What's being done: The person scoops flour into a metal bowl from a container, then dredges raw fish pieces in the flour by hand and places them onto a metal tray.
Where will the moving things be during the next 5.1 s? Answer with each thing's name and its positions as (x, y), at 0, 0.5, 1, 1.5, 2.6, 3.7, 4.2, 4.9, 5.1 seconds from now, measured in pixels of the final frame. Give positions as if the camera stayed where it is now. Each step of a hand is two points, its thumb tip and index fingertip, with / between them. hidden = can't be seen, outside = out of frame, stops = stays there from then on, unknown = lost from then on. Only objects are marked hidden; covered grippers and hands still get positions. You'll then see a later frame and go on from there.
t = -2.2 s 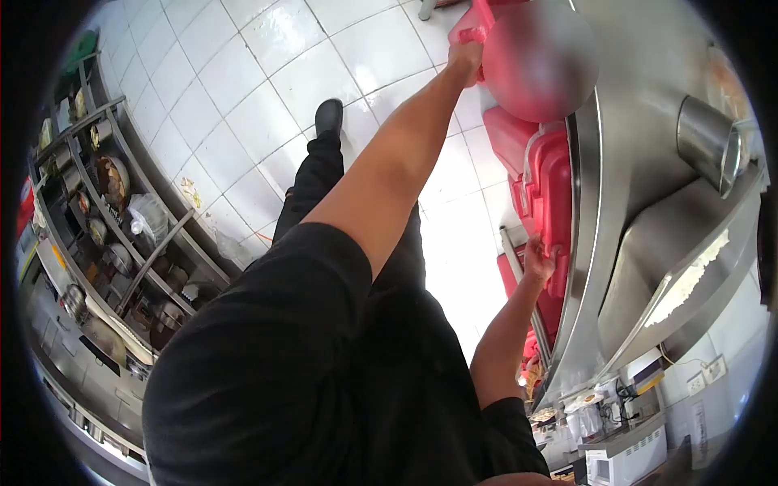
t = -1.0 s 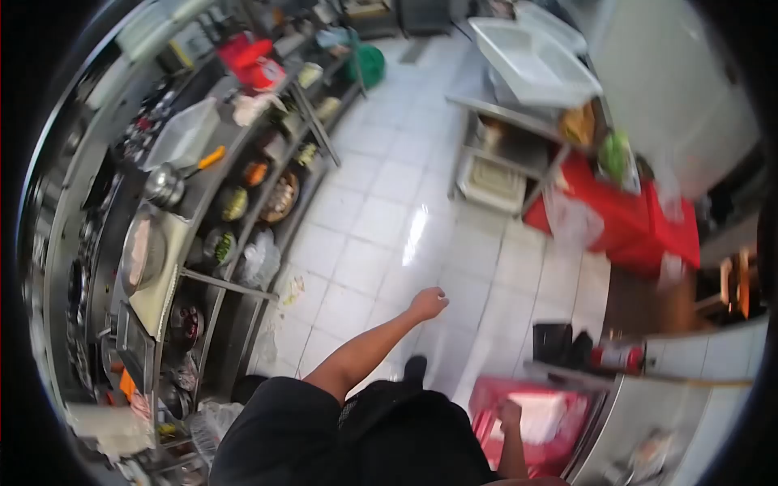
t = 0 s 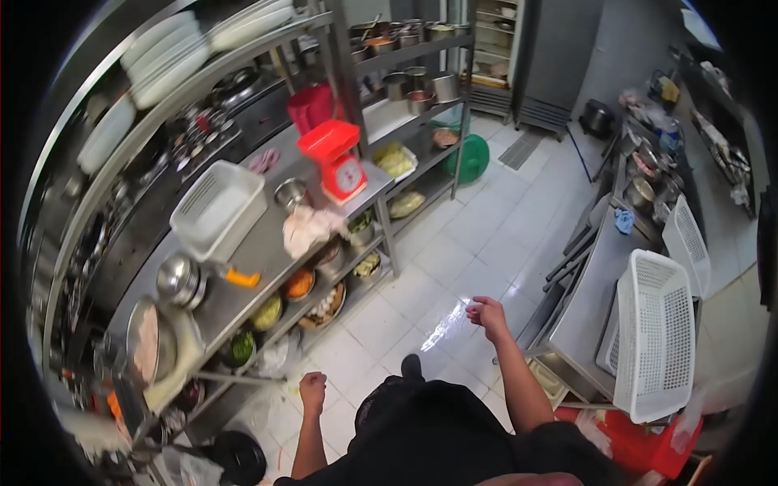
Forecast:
deep steel bowl: (446, 87) (446, 87) (441, 83) (473, 87) (527, 395) outside outside stops
left hand: (324, 376)/(322, 374) (408, 205)/(406, 201) (416, 185)/(410, 187) (429, 177)/(426, 179) (498, 375)/(505, 367) outside outside stops
right hand: (477, 305)/(474, 297) (465, 155)/(461, 153) (461, 93)/(457, 96) (498, 100)/(492, 98) (515, 480)/(516, 482) outside outside outside outside

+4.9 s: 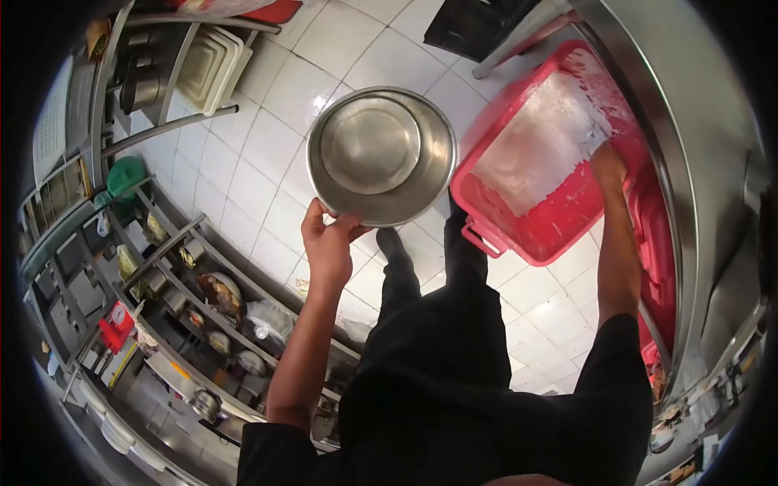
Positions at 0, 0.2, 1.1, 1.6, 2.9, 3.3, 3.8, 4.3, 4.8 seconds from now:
deep steel bowl: (382, 157) (380, 160) (403, 161) (422, 165) (382, 247) (385, 251) (377, 247) (383, 248) (395, 231)
metal flour scoop: (594, 136) (581, 126) (535, 134) (568, 236) (556, 121) (524, 118) (510, 158) (516, 181) (573, 239)
left hand: (355, 214)/(343, 212) (355, 219)/(348, 200) (368, 210)/(355, 212) (388, 184)/(384, 187) (364, 294)/(360, 284) (372, 298)/(364, 286) (365, 301)/(357, 286) (356, 298)/(350, 291) (362, 247)/(361, 236)
right hand: (597, 154)/(600, 152) (578, 145)/(583, 143) (536, 165)/(538, 173) (583, 281)/(589, 295) (571, 129)/(573, 122) (537, 133)/(536, 128) (523, 170)/(523, 166) (549, 201)/(548, 192) (606, 272)/(613, 281)

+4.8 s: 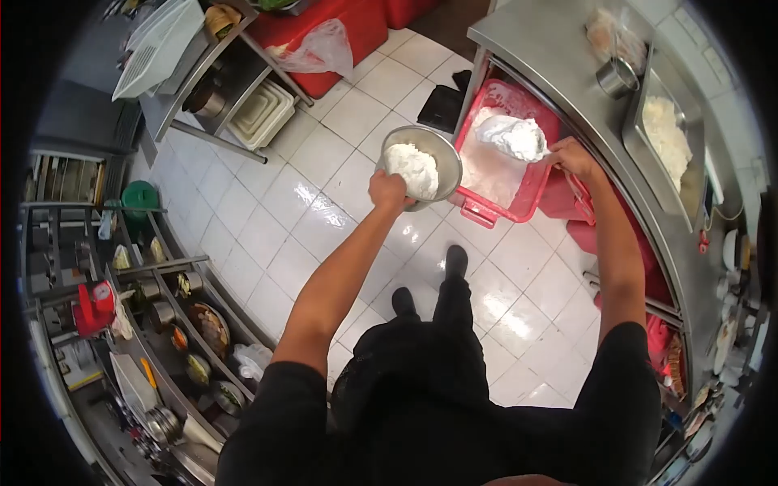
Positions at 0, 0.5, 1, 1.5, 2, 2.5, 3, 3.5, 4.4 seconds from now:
deep steel bowl: (419, 166) (431, 145) (397, 189) (322, 302) (279, 452) outside outside outside outside
metal flour scoop: (518, 139) (454, 128) (503, 143) (507, 164) hidden hidden hidden hidden hidden
left hand: (397, 180)/(396, 175) (409, 170)/(406, 164) (388, 217)/(381, 214) (330, 352)/(322, 351) outside outside outside outside outside
right hand: (548, 159)/(556, 162) (482, 109)/(482, 104) (529, 139)/(532, 136) (509, 138)/(512, 139) (321, 274)/(329, 275) (187, 457)/(188, 446) (177, 435)/(174, 431) stops

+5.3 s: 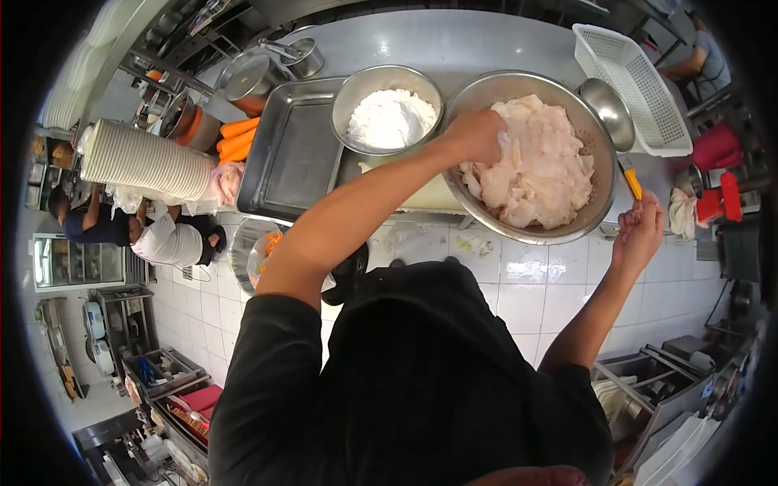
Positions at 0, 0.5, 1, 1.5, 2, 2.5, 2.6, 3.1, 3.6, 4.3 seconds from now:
handful of raw fish pieces: (501, 137) (428, 94) (384, 109) (389, 113) (394, 114) (387, 117) (393, 117) stops
left hand: (490, 155)/(497, 140) (417, 99)/(420, 78) (244, 172)/(243, 150) (264, 311)/(262, 307) (283, 317)/(282, 314) (285, 314)/(284, 312) stops
right hand: (649, 193)/(648, 196) (623, 181)/(623, 177) (381, 130)/(405, 92) (365, 103)/(378, 94) (392, 104)/(390, 81) (373, 108)/(368, 92) (376, 99)/(376, 84) (397, 117)/(393, 78) (396, 111)/(394, 78) (389, 119)/(386, 93)

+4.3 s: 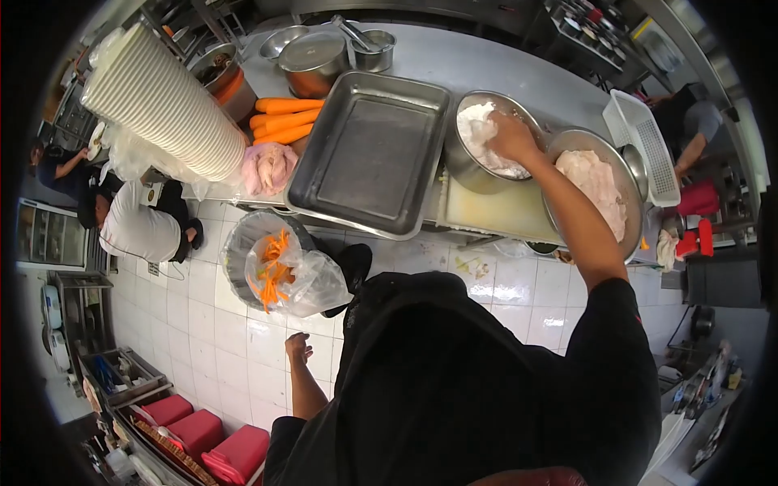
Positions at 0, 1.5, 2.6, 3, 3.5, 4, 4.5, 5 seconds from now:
left hand: (306, 335)/(303, 332) (306, 330)/(303, 328) (309, 337)/(308, 334) (311, 329)/(309, 326) (320, 319)/(320, 322) (336, 286)/(329, 287) (320, 331)/(317, 332) (317, 331)/(315, 332)
right hand: (492, 144)/(489, 118) (501, 149)/(495, 122) (489, 142)/(486, 111) (496, 147)/(495, 119) (499, 139)/(497, 117) (515, 134)/(503, 117) (498, 133)/(491, 108) (507, 124)/(503, 103)

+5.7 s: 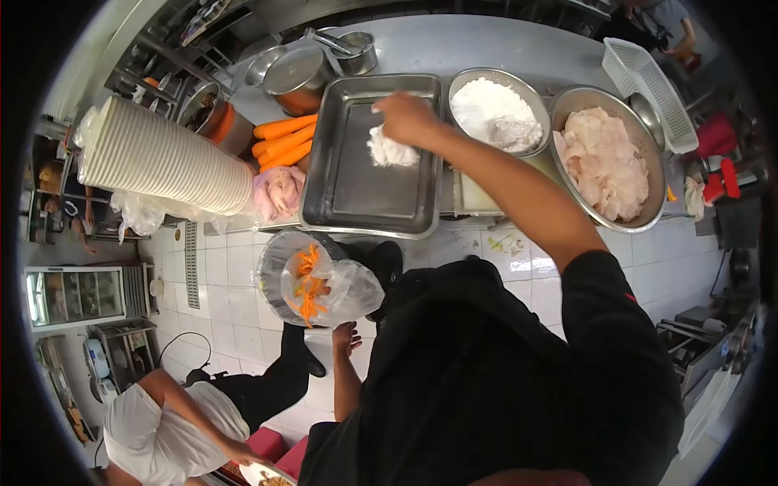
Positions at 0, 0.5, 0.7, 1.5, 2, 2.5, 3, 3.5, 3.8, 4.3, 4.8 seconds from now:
small floured fish piece: hidden (500, 105) (509, 129) (382, 101) (358, 116) stops
handful of raw fish pieces: hidden hidden hidden hidden (629, 161) (626, 154) (594, 69) (495, 122) (492, 120) (490, 115) (495, 121)
left hand: (354, 323)/(353, 322) (355, 322)/(354, 320) (354, 319)/(352, 318) (299, 250)/(285, 239) (613, 193)/(642, 187) (607, 170)/(620, 172) (585, 92)/(578, 65) (490, 100)/(498, 81) (308, 169)/(297, 143) (350, 354)/(347, 352) (342, 346)/(340, 343)
right hand: (389, 122)/(382, 111) (506, 116)/(495, 101) (511, 133)/(499, 120) (411, 115)/(405, 95) (504, 125)/(503, 114) (503, 127)/(504, 114) (499, 134)/(501, 118) (516, 120)/(518, 95) (484, 120)/(484, 92) (489, 120)/(485, 91) (480, 108)/(478, 84)

